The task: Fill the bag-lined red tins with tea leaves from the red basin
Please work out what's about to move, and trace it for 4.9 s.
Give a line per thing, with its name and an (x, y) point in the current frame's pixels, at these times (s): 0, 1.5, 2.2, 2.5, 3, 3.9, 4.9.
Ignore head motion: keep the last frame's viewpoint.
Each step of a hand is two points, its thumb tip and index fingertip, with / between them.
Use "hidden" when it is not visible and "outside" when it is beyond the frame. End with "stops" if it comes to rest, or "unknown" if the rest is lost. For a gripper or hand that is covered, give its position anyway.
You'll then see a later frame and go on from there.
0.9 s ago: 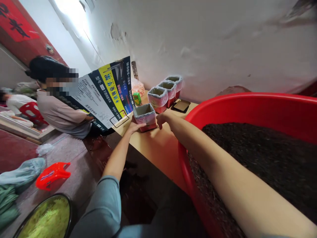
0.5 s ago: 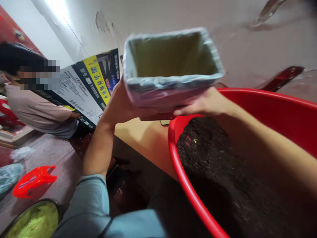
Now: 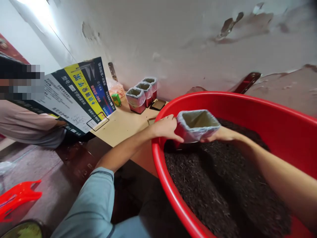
bag-lined red tin: (196, 128) (183, 132) stops
left hand: (183, 142)/(179, 121) (189, 115)/(188, 117) (183, 99)/(185, 103) (184, 100)/(185, 104) stops
right hand: (201, 140)/(197, 130) (216, 128)/(217, 119) (193, 109)/(195, 101) (185, 116)/(186, 108) (197, 134)/(205, 121) (201, 136)/(200, 128) (187, 116)/(191, 107)

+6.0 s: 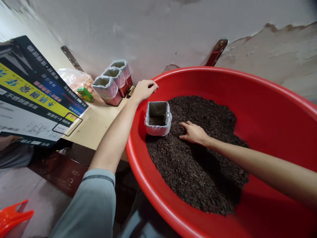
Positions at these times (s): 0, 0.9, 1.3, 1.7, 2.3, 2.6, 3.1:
left hand: (156, 86)/(158, 90) (156, 86)/(157, 91) (156, 87)/(158, 90) (157, 87)/(159, 89) (187, 109)/(185, 113) (177, 182)/(208, 165) (185, 193)/(200, 173)
right hand: (180, 136)/(179, 124) (160, 91)/(165, 83) (181, 86)/(180, 72) (173, 142)/(177, 125) (183, 124)/(180, 117) (163, 87)/(170, 81) (186, 113)/(187, 106)

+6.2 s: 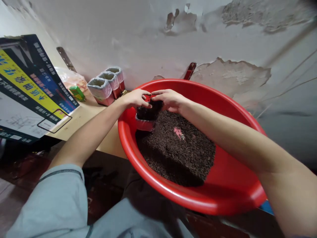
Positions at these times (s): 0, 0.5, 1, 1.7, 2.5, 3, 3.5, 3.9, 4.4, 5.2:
bag-lined red tin: (147, 119) (147, 119) (147, 119) (147, 119) (149, 116) (148, 116) (150, 114) stops
left hand: (150, 108)/(151, 96) (169, 167)/(176, 141) (166, 147)/(164, 146) (157, 122)/(144, 100) (142, 111)/(146, 96) (142, 108)/(143, 94) (142, 107)/(143, 93) (143, 108)/(145, 95) stops

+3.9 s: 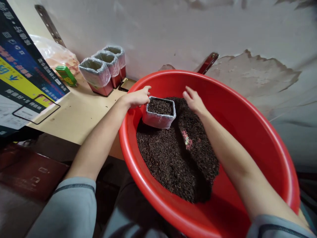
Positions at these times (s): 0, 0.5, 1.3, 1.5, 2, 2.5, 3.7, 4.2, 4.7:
left hand: (148, 105)/(151, 88) (148, 107)/(151, 88) (147, 108)/(150, 89) (147, 108)/(150, 89) (148, 108)/(149, 90) (148, 117)/(154, 99) (149, 78)/(152, 68) (150, 96)/(151, 93) (157, 104)/(158, 100)
right hand: (179, 94)/(181, 87) (179, 103)/(178, 105) (171, 113)/(172, 109) (171, 112)/(172, 113) (149, 106)/(149, 98) (162, 121)/(162, 98) (194, 85)/(199, 69) (180, 96)/(176, 99) (160, 115)/(155, 97)

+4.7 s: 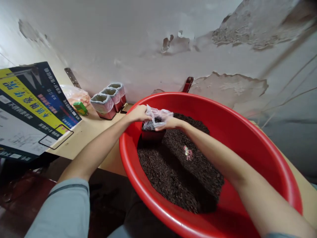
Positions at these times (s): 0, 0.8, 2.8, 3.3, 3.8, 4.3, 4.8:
bag-lined red tin: (154, 128) (155, 129) (160, 135) (158, 132) (158, 132) (164, 135) (168, 133)
right hand: (154, 130)/(150, 115) (154, 122)/(149, 114) (159, 125)/(158, 114) (154, 132)/(148, 124) (157, 130)/(160, 130) (171, 140)/(163, 135) (179, 129)/(177, 120)

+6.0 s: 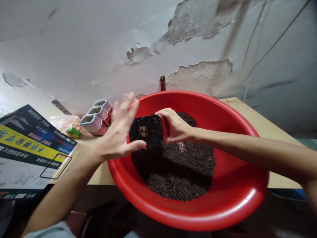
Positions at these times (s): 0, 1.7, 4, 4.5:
bag-lined red tin: (149, 138) (234, 102) hidden hidden
black tin lid: (146, 131) (238, 92) hidden hidden
bag-lined red tin: (94, 125) (94, 125) (154, 134) (163, 131)
left hand: (148, 142)/(142, 102) (154, 140)/(164, 142) (112, 116)/(114, 113) (120, 129)/(120, 128)
right hand: (158, 142)/(152, 115) (250, 91)/(258, 86) (113, 137)/(119, 126) unknown

